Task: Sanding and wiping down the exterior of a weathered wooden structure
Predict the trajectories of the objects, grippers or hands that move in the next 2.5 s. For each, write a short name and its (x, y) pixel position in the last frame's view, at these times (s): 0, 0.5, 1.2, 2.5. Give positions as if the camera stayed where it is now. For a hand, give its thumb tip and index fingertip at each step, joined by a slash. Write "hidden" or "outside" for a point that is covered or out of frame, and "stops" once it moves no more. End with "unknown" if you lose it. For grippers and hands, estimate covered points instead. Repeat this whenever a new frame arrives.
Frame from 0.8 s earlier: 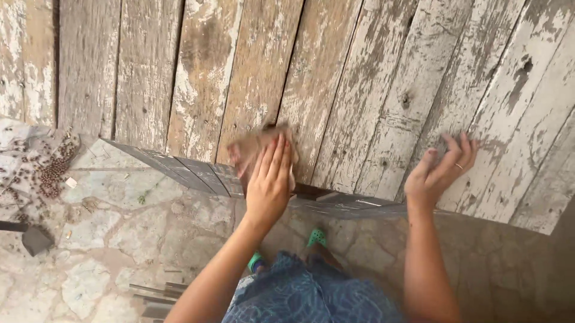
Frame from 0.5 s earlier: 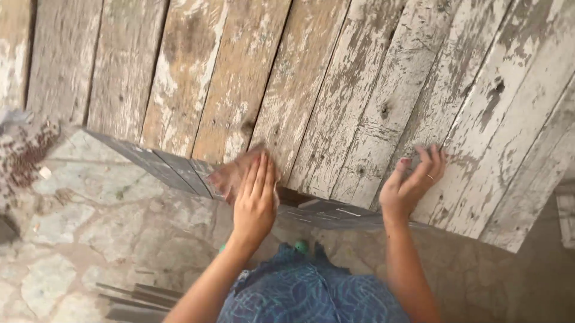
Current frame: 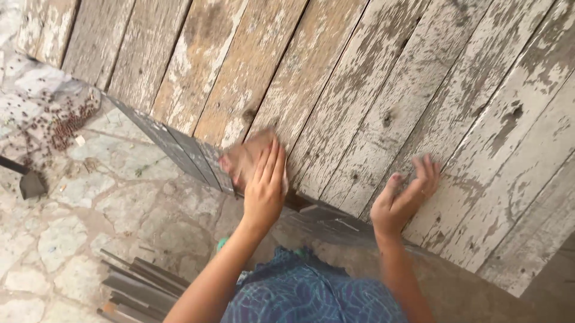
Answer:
reddish-brown sandpaper sheet: (253, 161) (253, 174) (251, 166) (267, 154)
left hand: (283, 172)/(284, 150) (276, 189)/(282, 165) (276, 180)/(283, 162) (293, 165)/(299, 141)

